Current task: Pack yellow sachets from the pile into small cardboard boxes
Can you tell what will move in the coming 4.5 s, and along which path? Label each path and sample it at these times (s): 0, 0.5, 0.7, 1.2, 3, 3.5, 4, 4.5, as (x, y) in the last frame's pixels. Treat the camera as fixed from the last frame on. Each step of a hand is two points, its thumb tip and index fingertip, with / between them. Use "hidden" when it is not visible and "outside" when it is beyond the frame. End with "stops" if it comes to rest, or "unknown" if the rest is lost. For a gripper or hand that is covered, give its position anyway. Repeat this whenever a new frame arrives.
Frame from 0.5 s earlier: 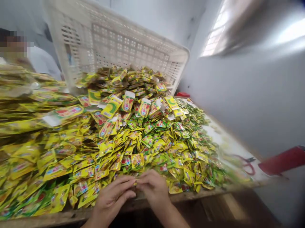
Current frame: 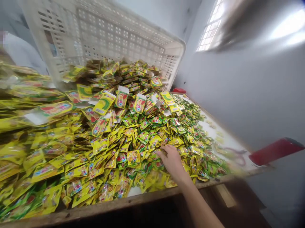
small yellow cardboard box: (101, 125) (101, 125) (101, 125) (101, 125) (106, 131) (139, 176) (138, 183) (139, 180)
bunch of yellow sachets: (158, 154) (138, 155) (131, 157) (134, 162) (145, 173) (148, 169) (137, 169) hidden
right hand: (158, 152)/(158, 150) (141, 155)/(139, 151) (132, 160)/(125, 152) (140, 162)/(140, 154) (144, 166)/(147, 174) (147, 172)/(153, 177) (139, 168)/(139, 169) (144, 173)/(143, 172)

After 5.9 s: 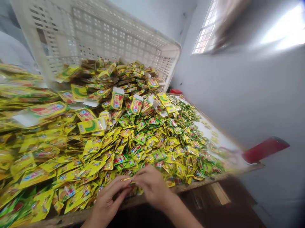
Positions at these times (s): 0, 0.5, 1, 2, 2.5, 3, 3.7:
small yellow cardboard box: (105, 119) (105, 119) (105, 119) (105, 119) (105, 119) (86, 115) (137, 174)
bunch of yellow sachets: hidden (157, 139) (147, 142) (139, 154) (142, 170) (147, 167) (147, 154)
right hand: (141, 174)/(133, 172) (161, 141)/(153, 143) (149, 143)/(147, 143) (141, 156)/(144, 153) (141, 172)/(140, 169) (146, 167)/(144, 167) (151, 159)/(144, 151)

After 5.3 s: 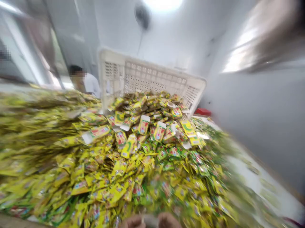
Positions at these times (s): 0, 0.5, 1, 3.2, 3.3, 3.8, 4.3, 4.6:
small yellow cardboard box: (151, 222) (146, 223) (142, 223) hidden hidden hidden hidden hidden
bunch of yellow sachets: hidden hidden hidden (173, 181) (171, 179) (165, 185) (156, 187) (157, 188)

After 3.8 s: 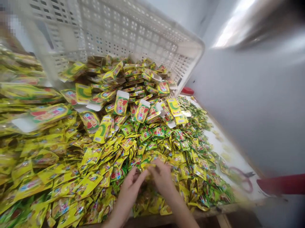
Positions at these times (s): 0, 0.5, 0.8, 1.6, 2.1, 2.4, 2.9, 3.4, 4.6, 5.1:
small yellow cardboard box: (102, 129) (102, 129) (103, 129) (130, 198) (124, 197) (127, 201) (126, 198) (127, 201) (127, 201) hidden
bunch of yellow sachets: (148, 168) (139, 173) (140, 174) (134, 184) hidden hidden hidden hidden hidden hidden
left hand: (146, 171)/(145, 174) (141, 177)/(143, 176) (117, 142)/(115, 139) (128, 199)/(129, 189) (126, 204)/(129, 190) (122, 200)/(126, 190) (124, 195)/(126, 188) (123, 200)/(126, 194) (124, 206)/(128, 201) unknown
right hand: (151, 167)/(151, 171) (142, 171)/(142, 169) (135, 176)/(139, 178) (140, 189)/(132, 185) (124, 199)/(123, 201) (132, 195)/(129, 194) (129, 191)/(128, 189) (127, 194)/(130, 193) (136, 203)/(129, 202) (163, 191)/(163, 186)

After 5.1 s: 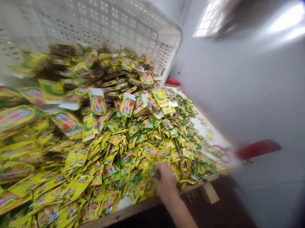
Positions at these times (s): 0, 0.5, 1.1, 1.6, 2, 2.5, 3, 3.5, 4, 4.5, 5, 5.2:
small yellow cardboard box: (88, 127) (88, 127) (88, 127) (88, 127) (88, 127) (88, 127) (88, 127) (88, 127) (75, 124) (124, 182) (118, 189) (116, 189)
bunch of yellow and green sachets: (154, 174) (127, 186) (139, 182) (147, 166) (154, 149) (146, 153) (136, 158) (135, 162) (141, 164) (134, 172) hidden hidden
right hand: (156, 177)/(155, 173) (131, 179)/(132, 179) (145, 181)/(145, 180) (150, 163)/(150, 160) (159, 153)/(159, 147) (148, 152)/(149, 151) (139, 160)/(142, 155) (134, 157)/(136, 156) (140, 166)/(142, 164) (131, 176)/(128, 173) (124, 183)/(118, 182) (123, 184)/(115, 185)

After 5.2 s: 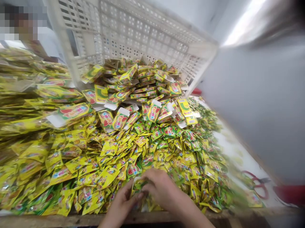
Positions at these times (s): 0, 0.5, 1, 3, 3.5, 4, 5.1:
small yellow cardboard box: (138, 188) (140, 196) (139, 193) hidden hidden hidden hidden
small yellow cardboard box: (121, 119) (121, 119) (121, 119) (121, 119) (121, 119) (121, 119) (147, 183)
bunch of yellow sachets: hidden hidden hidden (174, 174) (176, 173) (167, 177) (152, 184)
left hand: (144, 192)/(145, 177) (135, 188)/(141, 184) (136, 191)/(139, 184) (162, 189)/(164, 192) unknown
right hand: (145, 185)/(139, 184) (149, 182)/(146, 183) (143, 191)/(141, 187) (175, 172)/(175, 172) (177, 175)/(177, 172) (167, 173)/(165, 172) (154, 190)/(150, 188)

